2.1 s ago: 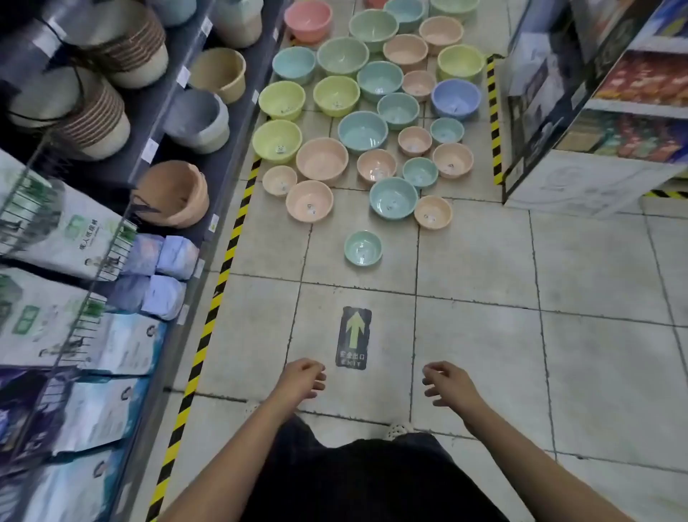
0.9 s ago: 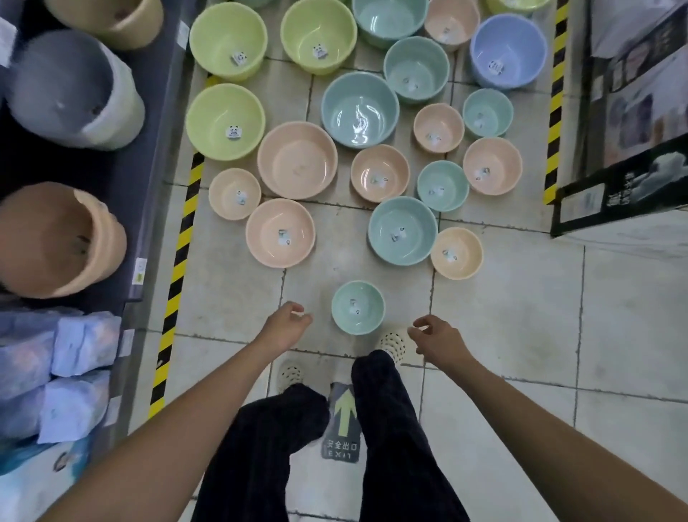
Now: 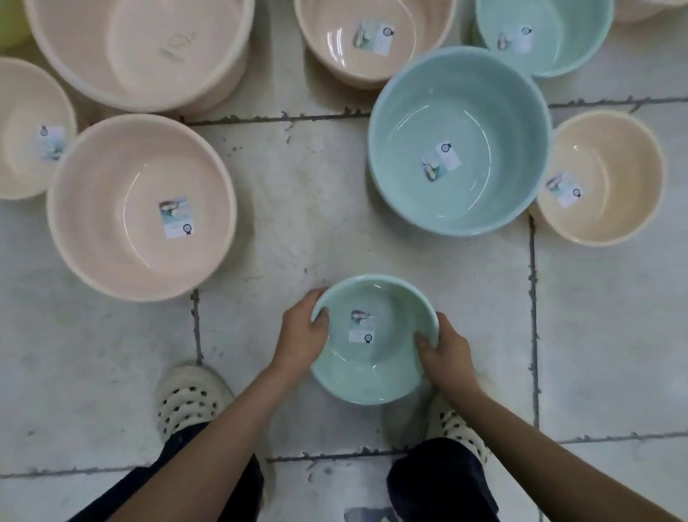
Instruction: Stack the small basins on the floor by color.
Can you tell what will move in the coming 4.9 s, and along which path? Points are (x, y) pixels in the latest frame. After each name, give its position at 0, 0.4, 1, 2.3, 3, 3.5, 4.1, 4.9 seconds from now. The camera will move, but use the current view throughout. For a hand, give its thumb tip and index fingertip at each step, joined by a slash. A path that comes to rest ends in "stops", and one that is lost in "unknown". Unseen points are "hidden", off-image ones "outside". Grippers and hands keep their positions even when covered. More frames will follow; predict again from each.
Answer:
small teal basin: (374, 339) (592, 178) (639, 186) (81, 22) outside outside outside outside
small cream-peach basin: (600, 178) (600, 178) (600, 178) hidden hidden hidden hidden outside
left hand: (323, 313)/(337, 295) (529, 106)/(561, 80) (604, 136)/(601, 119) outside outside outside outside outside
right hand: (420, 336)/(422, 319) (636, 211)/(659, 172) (687, 205)/(680, 195) (193, 34)/outside (5, 101)/(19, 104) (29, 114)/(28, 111) outside outside

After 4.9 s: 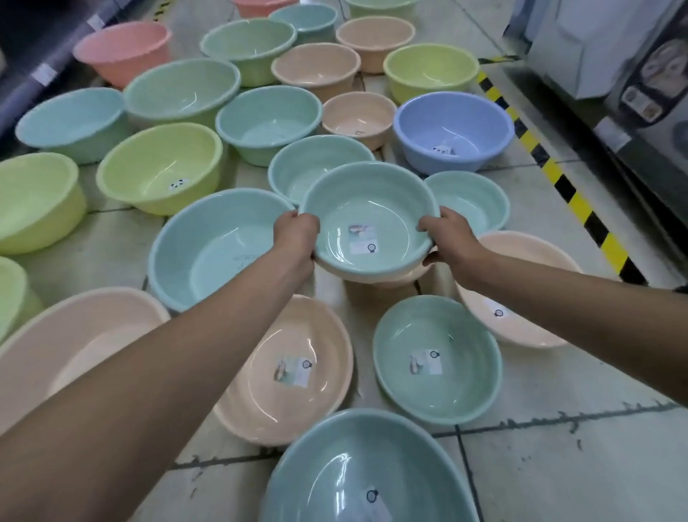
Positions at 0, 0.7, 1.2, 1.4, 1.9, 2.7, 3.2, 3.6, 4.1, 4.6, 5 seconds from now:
small teal basin: (369, 220) (373, 249) (385, 232) (408, 272) (436, 334) (398, 316) (438, 198) (461, 179) (447, 197) stops
small cream-peach basin: (376, 278) (381, 287) (391, 288) (414, 340) hidden hidden (451, 243) (475, 217) (460, 226) (466, 226) (466, 226)
small peach basin: (387, 284) (377, 295) (388, 294) hidden hidden hidden hidden hidden hidden hidden hidden
small teal basin: (436, 360) (436, 360) (436, 360) (436, 360) (436, 360) (404, 390) (443, 254) hidden hidden hidden hidden
left hand: (317, 232)/(323, 215) (340, 253)/(342, 236) (347, 249)/(351, 230) (365, 287)/(369, 272) (380, 344)/(391, 338) (353, 329)/(361, 316) (399, 215)/(402, 195) (435, 191)/(435, 181) (426, 203)/(425, 199) (439, 188)/(421, 204) (476, 301)/(464, 272)
right hand: (420, 227)/(414, 218) (421, 246)/(414, 237) (445, 234)/(434, 230) (477, 281)/(461, 275) (507, 359)/(491, 347) (456, 339)/(450, 320) (497, 208)/(489, 200) (519, 180)/(510, 173) (502, 197)/(497, 199) (511, 190)/(514, 213) (561, 313)/(567, 291)

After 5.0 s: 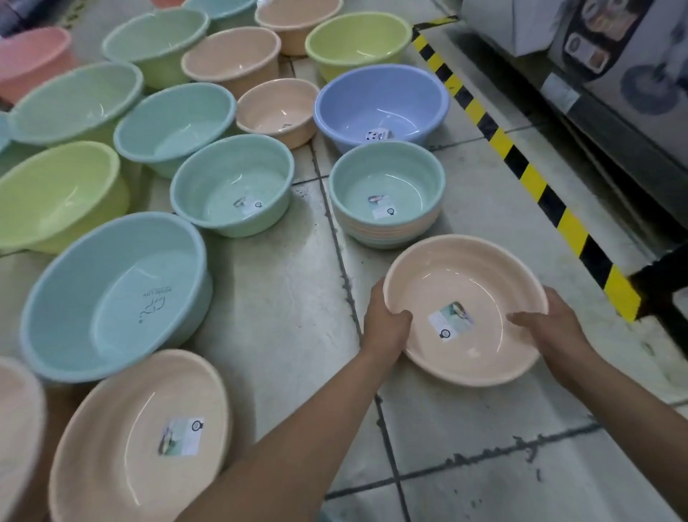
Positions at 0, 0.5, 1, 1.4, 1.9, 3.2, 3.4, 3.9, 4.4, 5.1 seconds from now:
peach basin with sticker: (466, 310) (242, 371) (62, 488) (82, 521) outside outside outside outside outside hidden
peach basin with sticker: (142, 441) (142, 441) hidden hidden hidden hidden outside hidden hidden hidden
left hand: (408, 317)/(395, 282) (177, 399)/(180, 348) outside/(22, 491) outside/(57, 513) outside outside outside outside outside unknown
right hand: (509, 318)/(516, 290) (347, 352)/(330, 310) (196, 420)/(176, 388) (196, 460)/(199, 413) (179, 425)/(184, 403) outside outside outside outside unknown

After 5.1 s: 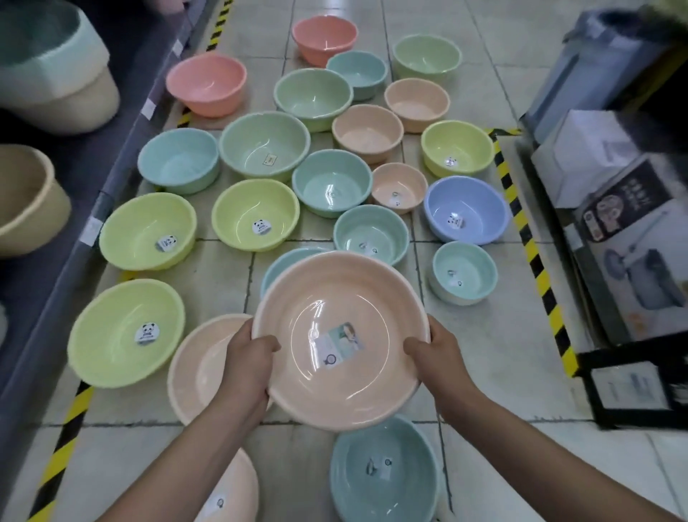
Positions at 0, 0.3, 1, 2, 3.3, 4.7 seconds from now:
peach basin with sticker: (341, 340) (506, 215) hidden (434, 89) (400, 166) (484, 316)
left hand: (276, 348)/(284, 323) (340, 233)/(354, 188) outside (394, 96)/(395, 96) (375, 176)/(369, 174) (415, 322)/(415, 304)
right hand: (410, 349)/(397, 327) (648, 245)/(603, 196) outside (471, 94)/(465, 94) (427, 168)/(427, 166) (554, 341)/(544, 333)

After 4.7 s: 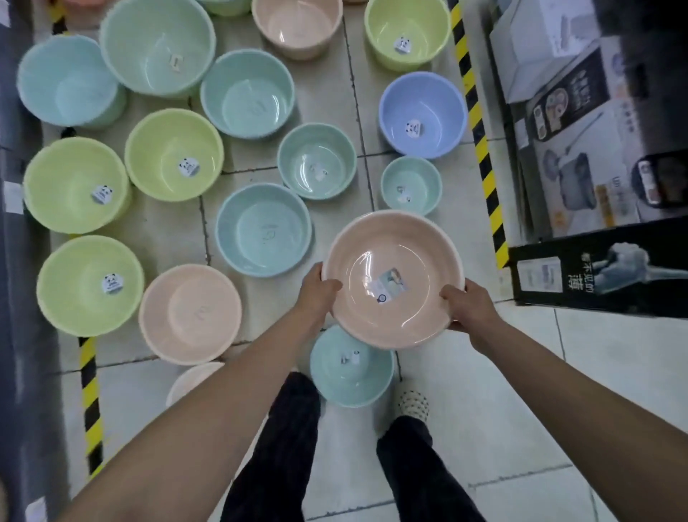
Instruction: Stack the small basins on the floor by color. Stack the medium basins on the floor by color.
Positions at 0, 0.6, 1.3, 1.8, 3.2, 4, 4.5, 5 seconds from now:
peach basin with sticker: (392, 280) (423, 287) (428, 274) (428, 274) hidden hidden hidden hidden
medium teal basin: (353, 366) (353, 366) (353, 366) (354, 371) (212, 417) (148, 377) (216, 259) (308, 161)
left hand: (338, 290)/(340, 271) (395, 295)/(395, 282) (385, 283)/(379, 274) (325, 357)/(319, 346) (191, 438)/(182, 427) (115, 400)/(108, 392) (173, 268)/(172, 256) (270, 171)/(270, 157)
right hand: (446, 293)/(442, 284) (452, 294)/(449, 293) (435, 303)/(452, 288) (380, 361)/(386, 348) (239, 382)/(229, 368) (181, 335)/(171, 328) (257, 233)/(251, 233) (340, 149)/(336, 137)

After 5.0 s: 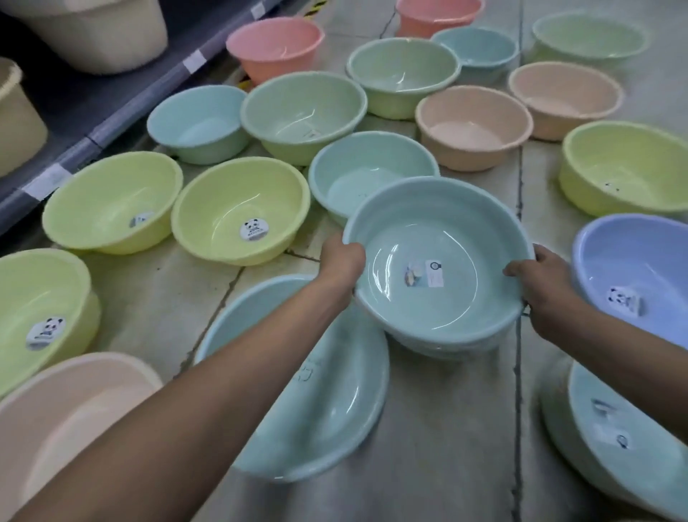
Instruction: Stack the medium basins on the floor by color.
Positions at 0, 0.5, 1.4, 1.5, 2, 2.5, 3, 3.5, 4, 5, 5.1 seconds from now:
medium teal basin: (439, 262) (463, 281) (463, 292) (463, 292) (463, 292) hidden hidden hidden hidden hidden hidden
lime green panda basin: (38, 317) (38, 317) (38, 317) (38, 317) (38, 317) (38, 317) (26, 319) outside (71, 173) (111, 225) (96, 220)
lime green panda basin: (113, 201) (113, 201) (113, 201) (113, 201) (113, 201) (113, 201) (113, 201) (113, 201) hidden hidden (94, 271)
left hand: (357, 255)/(368, 234) (391, 275)/(394, 255) (327, 251)/(328, 241) (273, 276)/(276, 271) (169, 355)/(174, 342) outside outside outside outside (28, 246)/(35, 237) (12, 243)/(11, 228)
right hand: (504, 269)/(502, 247) (518, 288)/(515, 271) (484, 252)/(493, 231) (422, 273)/(425, 251) (301, 339)/(300, 311) (111, 338)/(118, 317) (33, 333)/(89, 319) (10, 313)/(23, 290) (90, 178)/(115, 171) (138, 233)/(139, 232) (126, 225)/(126, 227)

